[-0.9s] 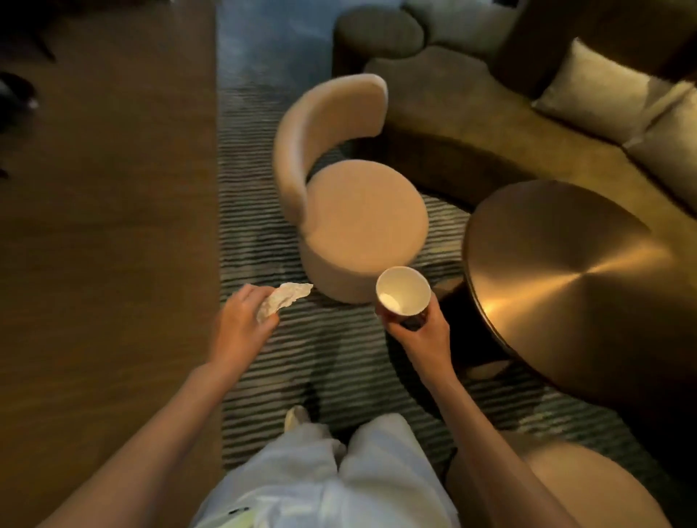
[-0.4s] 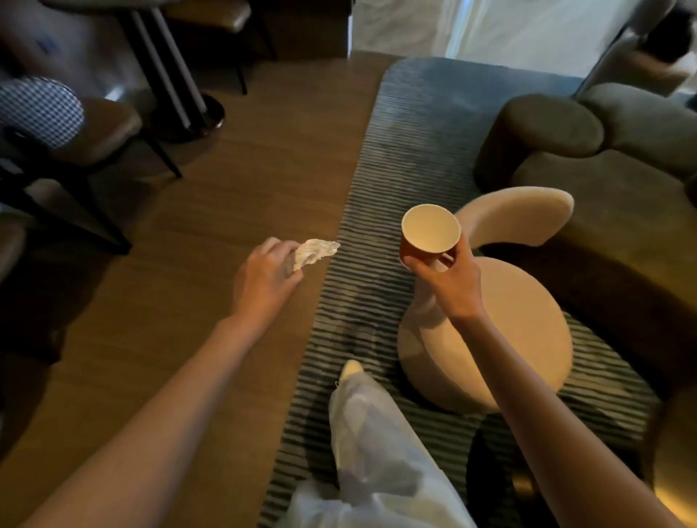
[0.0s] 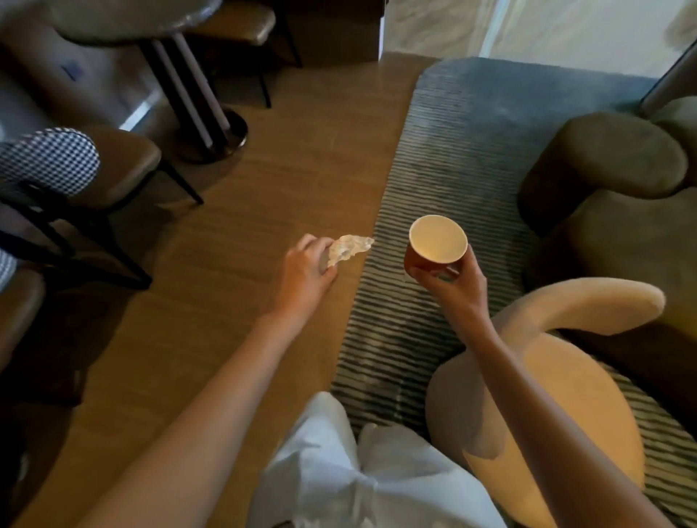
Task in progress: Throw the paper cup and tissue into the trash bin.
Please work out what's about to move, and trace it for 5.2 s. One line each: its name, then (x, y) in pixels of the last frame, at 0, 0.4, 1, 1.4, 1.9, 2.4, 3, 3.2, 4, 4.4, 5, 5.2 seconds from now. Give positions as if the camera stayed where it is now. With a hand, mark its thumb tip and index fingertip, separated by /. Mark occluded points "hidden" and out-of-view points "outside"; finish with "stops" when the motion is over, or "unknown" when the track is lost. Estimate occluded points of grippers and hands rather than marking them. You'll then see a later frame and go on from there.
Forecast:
red paper cup: (436, 246) (424, 118) (480, 17) outside outside outside outside outside outside outside outside outside
crumpled white tissue: (347, 248) (361, 131) (428, 25) outside outside outside outside outside outside outside outside outside
left hand: (333, 265)/(333, 243) (352, 143)/(352, 133) (416, 35)/(421, 24) outside outside outside outside outside outside outside outside outside
right hand: (410, 272)/(441, 238) (402, 136)/(428, 114) (462, 27)/(485, 14) outside outside outside outside outside outside outside outside outside

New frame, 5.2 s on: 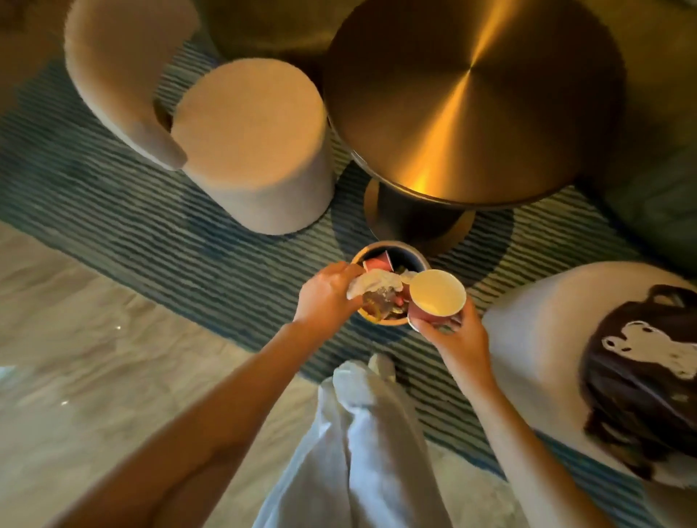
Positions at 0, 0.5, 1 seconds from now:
red paper cup: (437, 299) (427, 288) (408, 275)
crumpled white tissue: (375, 282) (399, 271) (380, 261)
left hand: (364, 294)/(364, 271) (394, 274)/(395, 259) (370, 266)/(368, 249)
right hand: (410, 322)/(438, 291) (410, 301)/(428, 283) (398, 287)/(421, 267)

